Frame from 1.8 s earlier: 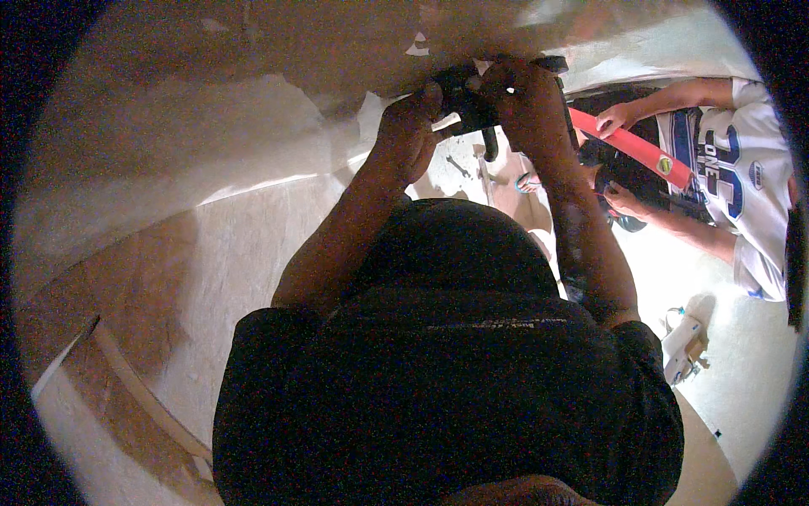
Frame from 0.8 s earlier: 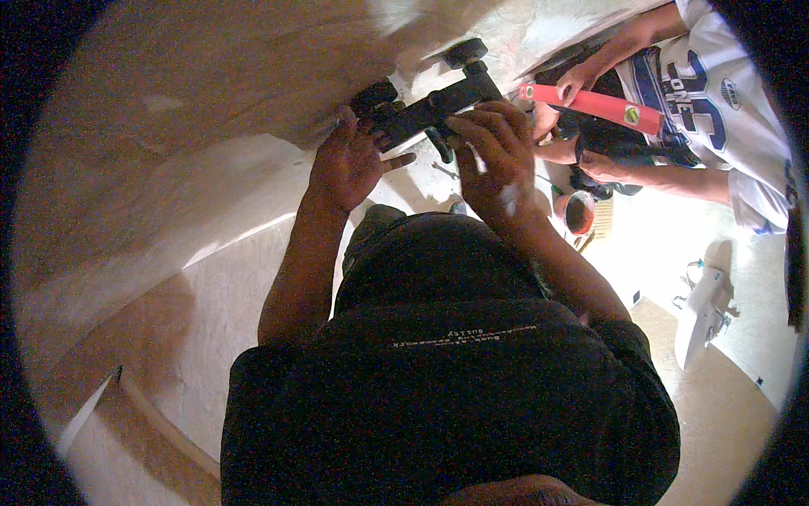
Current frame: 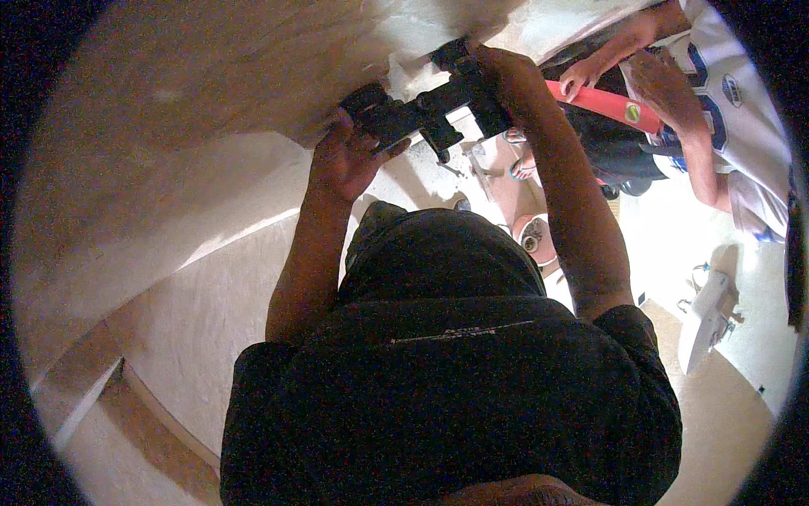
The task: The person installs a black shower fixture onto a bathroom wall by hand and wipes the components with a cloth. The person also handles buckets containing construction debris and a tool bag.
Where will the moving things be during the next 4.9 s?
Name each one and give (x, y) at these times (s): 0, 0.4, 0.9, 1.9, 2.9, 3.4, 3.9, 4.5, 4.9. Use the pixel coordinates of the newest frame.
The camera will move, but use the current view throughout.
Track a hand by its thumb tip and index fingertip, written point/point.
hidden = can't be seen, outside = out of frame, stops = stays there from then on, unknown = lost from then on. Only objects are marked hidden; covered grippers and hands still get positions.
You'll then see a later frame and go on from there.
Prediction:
right hand: (469, 60)/(465, 64) (498, 54)/(478, 69) (445, 51)/(441, 57) (457, 40)/(454, 45) (479, 55)/(488, 46) (423, 94)/(406, 82) (407, 86)/(391, 79) (510, 88)/(513, 79) (485, 43)/(494, 45)

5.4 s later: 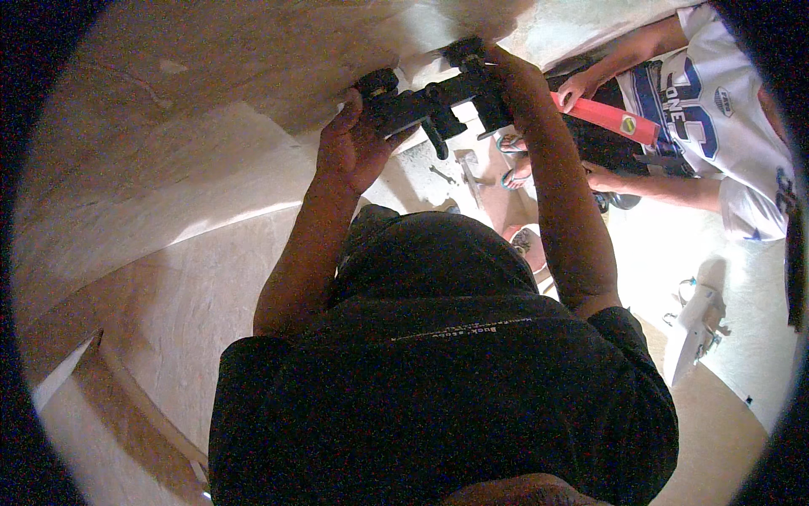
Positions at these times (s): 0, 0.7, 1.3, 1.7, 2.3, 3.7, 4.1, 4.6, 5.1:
left hand: (352, 90)/(385, 78) (328, 136)/(353, 131) (364, 153)/(357, 160) (378, 166)/(380, 177) (376, 252)/(366, 250) (352, 248)/(350, 256) (357, 247)/(354, 254) (346, 248)/(344, 238) (335, 252)/(335, 247)
right hand: (477, 64)/(473, 63) (525, 120)/(520, 131) (491, 207)/(496, 207) (501, 227)/(501, 220) (482, 272)/(485, 268) (475, 280)/(479, 276) (476, 278)/(480, 276) (477, 282)/(481, 281) (468, 308)/(470, 306)

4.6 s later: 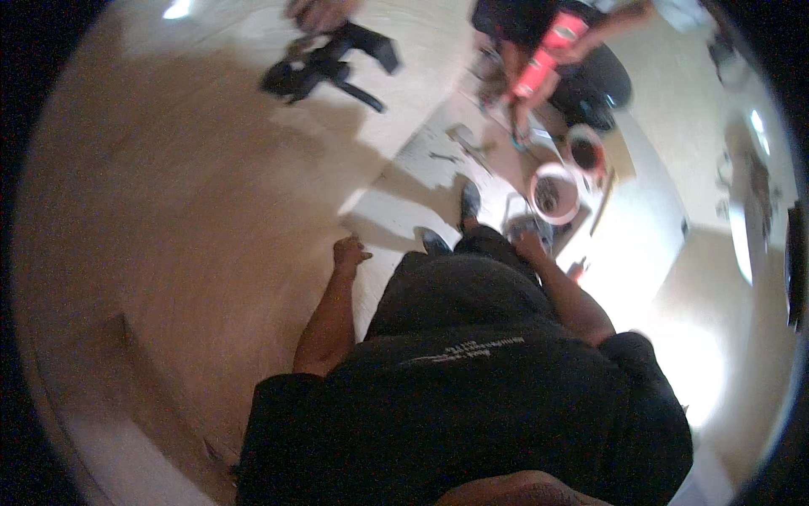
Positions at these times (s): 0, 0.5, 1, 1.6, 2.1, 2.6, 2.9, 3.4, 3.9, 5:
left hand: (359, 256)/(355, 248) (350, 264)/(350, 260) (359, 247)/(358, 249) (383, 116)/(377, 111) (308, 51)/(309, 47) (304, 49)/(287, 61) (411, 54)/(401, 57) (433, 185)/(430, 183) (453, 188)/(450, 187) (520, 235)/(511, 216)
right hand: (502, 241)/(508, 239) (507, 272)/(509, 270) (495, 268)/(500, 269) (524, 231)/(527, 231) (533, 241)/(536, 239) (534, 233)/(537, 233) (530, 222)/(531, 222) (516, 256)/(518, 259) (508, 263)/(505, 273) (506, 234)/(515, 232)

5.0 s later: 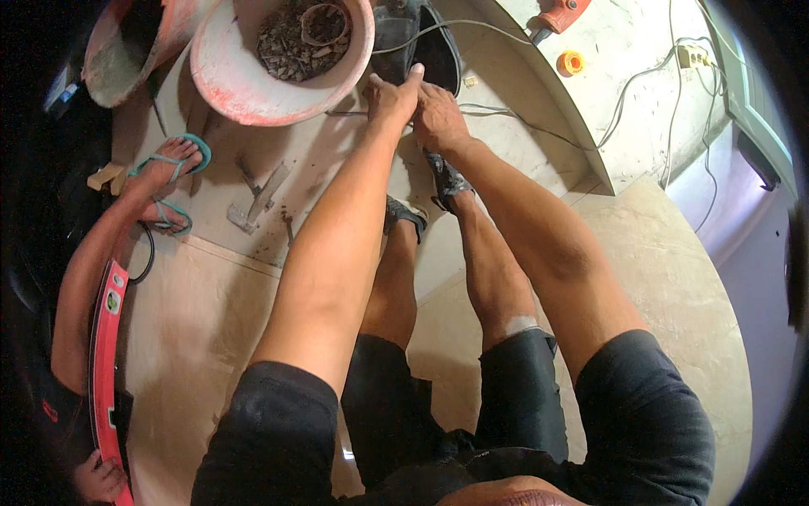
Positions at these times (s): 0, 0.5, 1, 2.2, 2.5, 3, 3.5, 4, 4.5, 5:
pale pink bucket of rubble: (283, 53) (283, 53) (283, 53) (283, 53) (283, 53) (283, 53) (279, 41) (321, 48) stops
black tool bag: (415, 48) (416, 59) (420, 69) (418, 73) (423, 73) (453, 41) stops
left hand: (416, 72)/(366, 80) (379, 82)/(359, 72) (389, 83)/(361, 78) (386, 70)/(379, 70) (381, 76)/(375, 76) (442, 167)/(430, 145) (417, 362)/(393, 345) (417, 351)/(398, 337) (411, 349)/(395, 337) (387, 339)/(375, 327)
right hand: (414, 109)/(407, 80) (434, 76)/(442, 75) (423, 87)/(426, 82) (429, 69)/(441, 58) (430, 69)/(438, 60) (485, 86)/(477, 80) (371, 45)/(399, 28) (412, 201)/(418, 181) (494, 350)/(501, 311) (500, 322)/(513, 296)

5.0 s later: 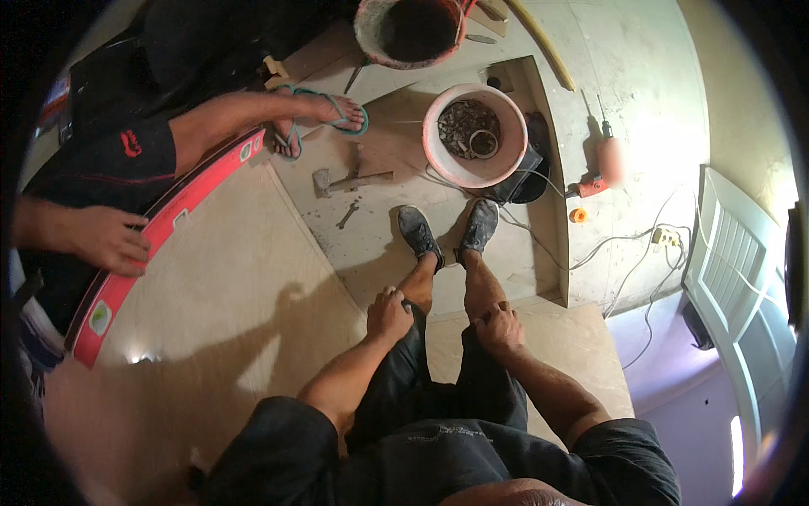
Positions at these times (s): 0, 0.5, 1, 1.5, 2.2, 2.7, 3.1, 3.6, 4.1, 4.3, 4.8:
red bucket of dark cement: (410, 29) (410, 29) (414, 20) (561, 12) (611, 50) stops
black plastic bag: outside outside outside outside outside (387, 3) outside stops
left hand: (406, 307)/(400, 298) (375, 141)/(365, 142) (376, 47)/(374, 56) (525, 27)/(516, 24) outside (389, 40)/(390, 36) (428, 78)/(424, 61) (380, 294)/(380, 268) (397, 317)/(394, 293) (395, 331)/(389, 320) (376, 335)/(362, 335)
right hand: (481, 323)/(492, 315) (486, 306)/(498, 293) (461, 311)/(472, 300) (457, 309)/(472, 299) (455, 311)/(466, 307) (460, 307)/(471, 305) (454, 305)/(472, 296) (446, 310)/(456, 305) (506, 318)/(507, 316) (572, 321)/(574, 319) (637, 382)/(643, 381)

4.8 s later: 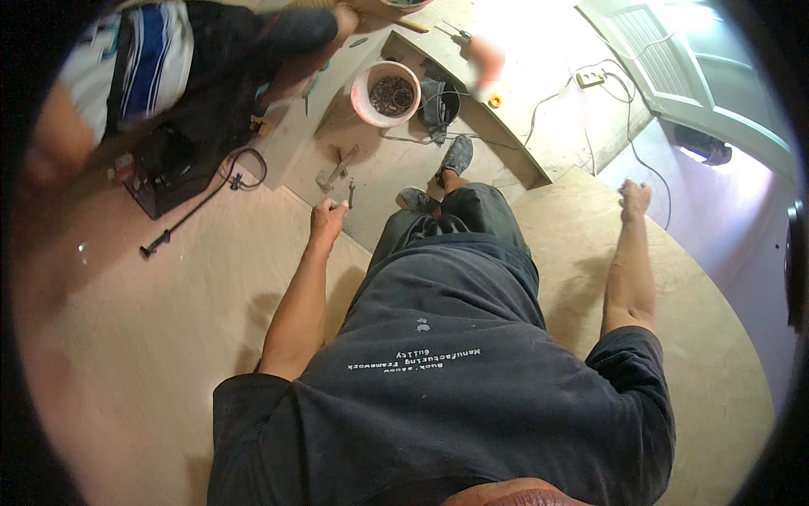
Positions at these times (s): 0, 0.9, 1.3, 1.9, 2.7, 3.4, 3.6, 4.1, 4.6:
left hand: (347, 203)/(341, 211) (359, 263)/(359, 265) (361, 272)/(364, 276) (342, 361)/(348, 355) (285, 412)/(284, 398) stops
right hand: (624, 176)/(638, 180) (497, 169)/(500, 166) (474, 150)/(466, 147) (375, 112)/(379, 113) (321, 216)/(318, 212) (233, 372)/(233, 361) (255, 400)/(253, 402) (268, 401)/(266, 400) (269, 402)/(268, 402)

